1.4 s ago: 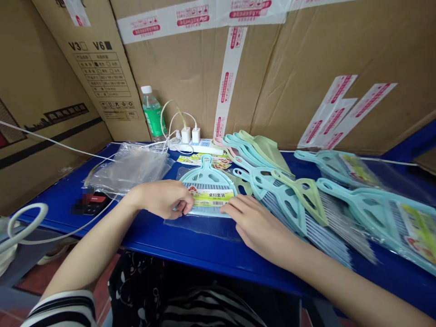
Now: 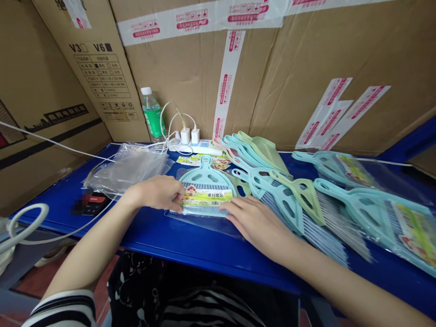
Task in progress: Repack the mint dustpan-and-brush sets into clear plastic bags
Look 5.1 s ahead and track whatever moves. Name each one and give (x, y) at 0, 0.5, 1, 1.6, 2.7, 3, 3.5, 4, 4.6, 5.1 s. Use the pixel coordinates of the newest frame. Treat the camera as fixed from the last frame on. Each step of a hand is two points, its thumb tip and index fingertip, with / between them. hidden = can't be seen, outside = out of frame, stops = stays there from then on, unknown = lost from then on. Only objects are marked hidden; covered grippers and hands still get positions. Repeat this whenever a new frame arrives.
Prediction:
left hand: (179, 212)/(173, 207) (175, 212)/(171, 205) (173, 212)/(171, 206) (175, 213)/(175, 209) (187, 209)/(180, 211) (186, 212)/(179, 212) (198, 218)/(189, 218) (191, 222)/(190, 221) (193, 202)/(187, 209) (191, 207)/(187, 209)
right hand: (227, 212)/(219, 213) (229, 214)/(218, 211) (229, 213)/(220, 212) (229, 213)/(220, 212) (227, 213)/(225, 217) (226, 212)/(227, 218) (228, 212)/(229, 218) (227, 213)/(229, 219) (228, 212)/(230, 219) (225, 208)/(226, 218)

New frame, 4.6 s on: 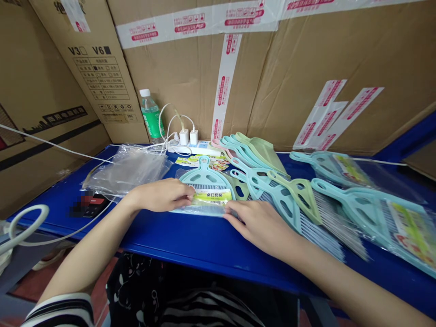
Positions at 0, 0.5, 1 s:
right hand: (226, 213)/(228, 219) (223, 208)/(225, 218) (224, 202)/(224, 208)

